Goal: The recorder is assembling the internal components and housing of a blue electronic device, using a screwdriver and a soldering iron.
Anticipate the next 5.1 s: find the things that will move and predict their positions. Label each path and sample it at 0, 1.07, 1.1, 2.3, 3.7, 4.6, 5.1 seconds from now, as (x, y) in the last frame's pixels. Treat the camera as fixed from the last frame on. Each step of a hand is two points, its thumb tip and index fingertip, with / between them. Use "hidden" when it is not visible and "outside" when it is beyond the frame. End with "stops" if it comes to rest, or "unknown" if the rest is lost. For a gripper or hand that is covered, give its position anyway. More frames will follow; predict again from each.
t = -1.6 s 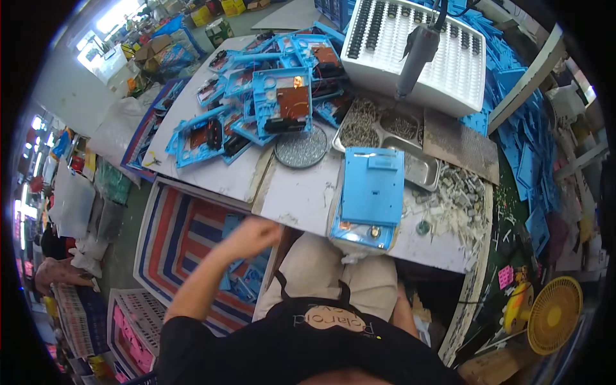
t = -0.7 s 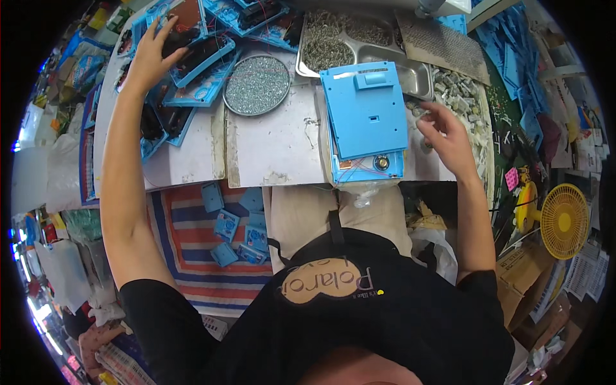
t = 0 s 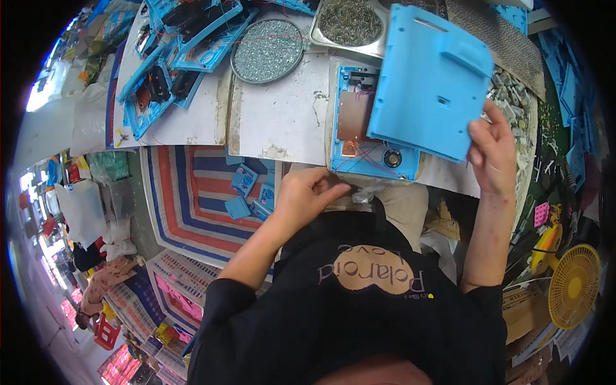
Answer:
blue plastic back cover: (431, 85) (530, 161) (530, 162) (517, 155) (379, 104) (374, 121) (373, 120)
left hand: (341, 186)/(330, 182) (320, 195)/(316, 183) (323, 194)/(322, 177) (397, 149)/(410, 116) (357, 113)/(337, 55) (348, 141)/(328, 96) (340, 144)/(335, 109)
right hand: (469, 123)/(467, 100) (532, 203)/(529, 180) (531, 201)/(528, 180) (520, 196)/(515, 166) (438, 160)/(462, 119) (410, 147)/(409, 121) (415, 149)/(405, 119)

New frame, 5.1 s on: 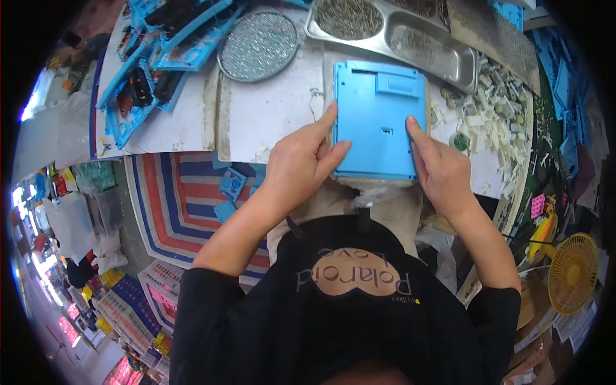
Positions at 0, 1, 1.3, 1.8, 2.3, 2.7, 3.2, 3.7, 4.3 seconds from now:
left hand: (340, 146)/(333, 108) (318, 82)/(312, 84) (346, 84)/(329, 85) (271, 57)/(256, 60) (254, 56)/(250, 55) (278, 67)/(274, 65) (400, 158)/(403, 152) (391, 159)/(398, 156) (395, 157)/(403, 148)
right hand: (418, 149)/(408, 118) (289, 28)/(295, 26) (425, 71)/(423, 67) (416, 63)/(413, 60) (270, 46)/(275, 46) (322, 39)/(326, 17) (424, 119)/(437, 120) (418, 121)/(429, 119) (417, 120)/(423, 118)

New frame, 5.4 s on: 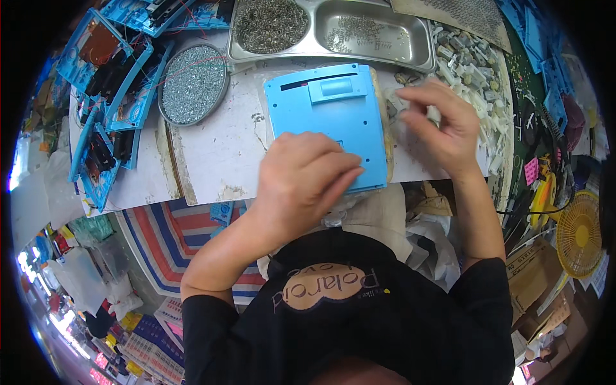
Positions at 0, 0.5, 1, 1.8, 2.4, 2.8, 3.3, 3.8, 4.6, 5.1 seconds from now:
gray electric screwdriver: hidden hidden hidden (542, 134) (539, 178) (525, 217) (534, 235) (524, 165) (497, 264) (493, 236)
left hand: (349, 169)/(354, 162) (352, 167)/(361, 159) (355, 167)/(364, 159) (374, 176)/(379, 156) (333, 175)/(325, 176) (334, 171)/(336, 166) (365, 197)/(370, 193) (204, 92)/(199, 89) (335, 167)/(323, 169) (339, 169)/(329, 167)
right hand: (396, 117)/(401, 99) (470, 24)/(467, 16) unknown

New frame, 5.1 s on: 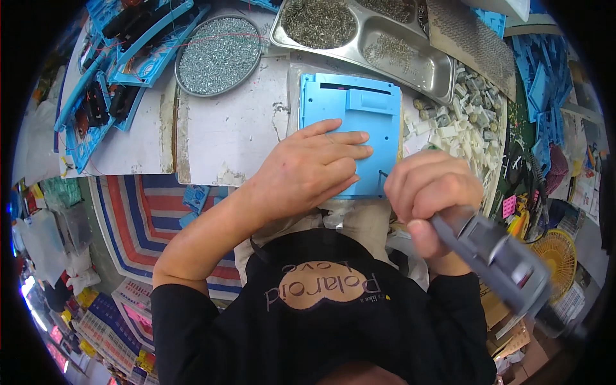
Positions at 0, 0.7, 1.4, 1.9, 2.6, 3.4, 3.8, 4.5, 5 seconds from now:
gray electric screwdriver: (486, 252) (518, 83) (527, 118) outside (381, 21) (421, 86) (330, 212) (448, 236) (358, 294)
left hand: (353, 174)/(345, 171) (352, 183)/(341, 180) (327, 153)/(331, 139) (228, 68)/(221, 65) (242, 77)/(230, 79) (301, 139)/(295, 124) (236, 63)/(232, 63) (297, 189)/(298, 177) (294, 179)/(322, 161)
right hand: (405, 222)/(422, 213) (464, 72)/(469, 72) (484, 204)/(481, 117) (371, 17)/outside (316, 63)/(333, 56) (354, 140)/(338, 78) (280, 224)/(296, 185) (366, 303)/(362, 227) (309, 269)/(316, 238)

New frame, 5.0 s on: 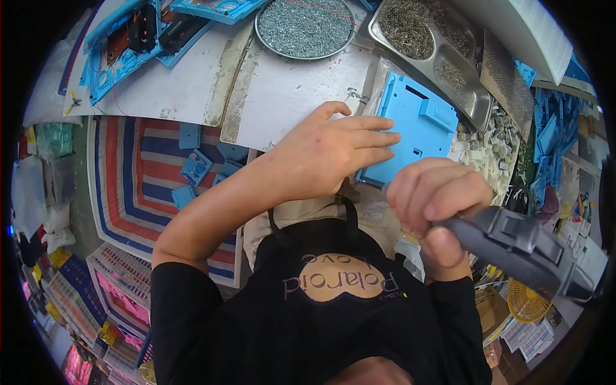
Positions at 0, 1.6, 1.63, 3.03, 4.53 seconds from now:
blue housing with circuit board and loose wires: hidden outside outside hidden (414, 142)
gray electric screwdriver: (501, 243) (571, 253) (571, 256) hidden hidden
left hand: (355, 165)/(386, 154) (421, 127)/(434, 105) (422, 121)/(437, 100) unknown
right hand: (424, 240)/(433, 212) (524, 231)/(531, 208) (534, 232)/(541, 207) (519, 182)/(539, 166) (434, 137)/(450, 112)

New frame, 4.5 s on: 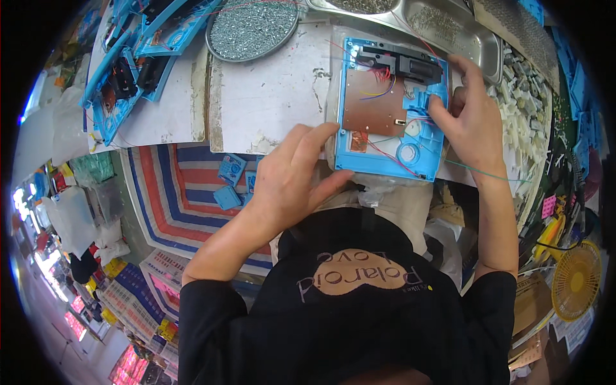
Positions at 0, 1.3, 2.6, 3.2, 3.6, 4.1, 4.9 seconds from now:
small round black speaker: hidden hidden hidden hidden hidden (425, 137) (406, 154)
left hand: (340, 174)/(341, 128) (325, 179)/(361, 162) (337, 210)/(336, 199) (343, 177)/(348, 168) (344, 181)/(348, 170) (339, 177)/(348, 167) (336, 174)/(344, 163)
right hand: (434, 99)/(448, 65) (451, 102)/(452, 99) (352, 174)/(358, 160) unknown

